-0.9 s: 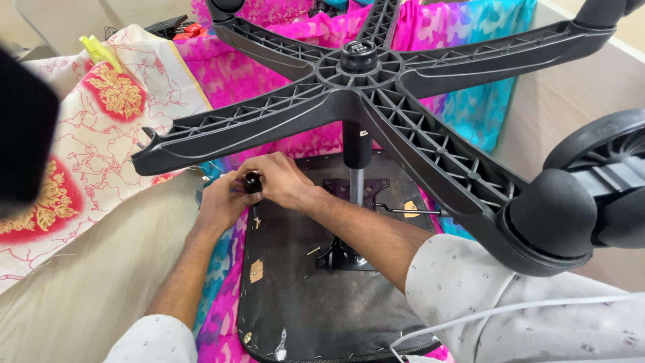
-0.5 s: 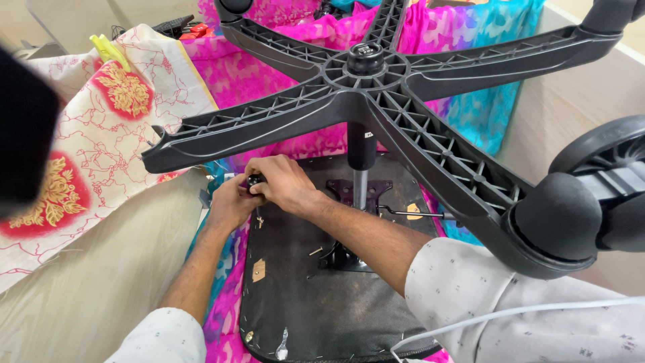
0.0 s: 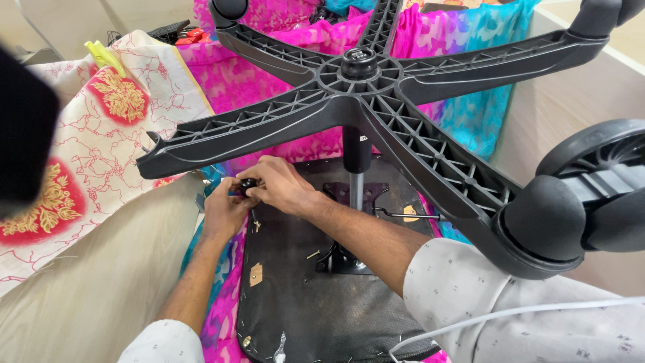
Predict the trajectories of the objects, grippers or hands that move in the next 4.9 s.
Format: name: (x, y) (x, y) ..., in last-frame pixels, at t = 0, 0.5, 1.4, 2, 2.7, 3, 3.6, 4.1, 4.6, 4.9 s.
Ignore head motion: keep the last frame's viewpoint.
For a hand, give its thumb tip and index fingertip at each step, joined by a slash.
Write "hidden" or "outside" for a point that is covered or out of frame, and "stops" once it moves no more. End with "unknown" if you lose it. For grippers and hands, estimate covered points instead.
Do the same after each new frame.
left hand: (257, 198)/(244, 186) (264, 199)/(249, 193) (263, 200)/(240, 193) (266, 196)/(248, 187) (260, 198)/(250, 189) (263, 197)/(257, 176) (264, 200)/(256, 181) (259, 199)/(247, 184) stops
right hand: (249, 193)/(243, 177) (256, 189)/(247, 182) (249, 191)/(245, 178) (250, 189)/(252, 175) (249, 187)/(254, 172) (256, 188)/(247, 178) (252, 187)/(249, 177) (250, 187)/(264, 179) (247, 193)/(258, 173) (252, 189)/(258, 177)

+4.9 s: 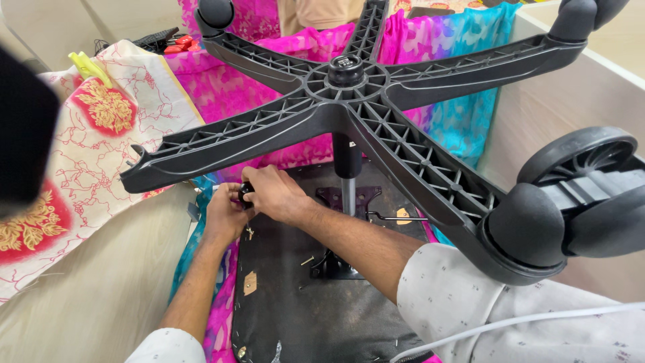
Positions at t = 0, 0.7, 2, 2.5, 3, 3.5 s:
right hand: (245, 197)/(250, 185) (248, 193)/(238, 180) (245, 200)/(241, 184) (245, 204)/(248, 181) (251, 196)/(239, 187) (248, 207)/(253, 189)

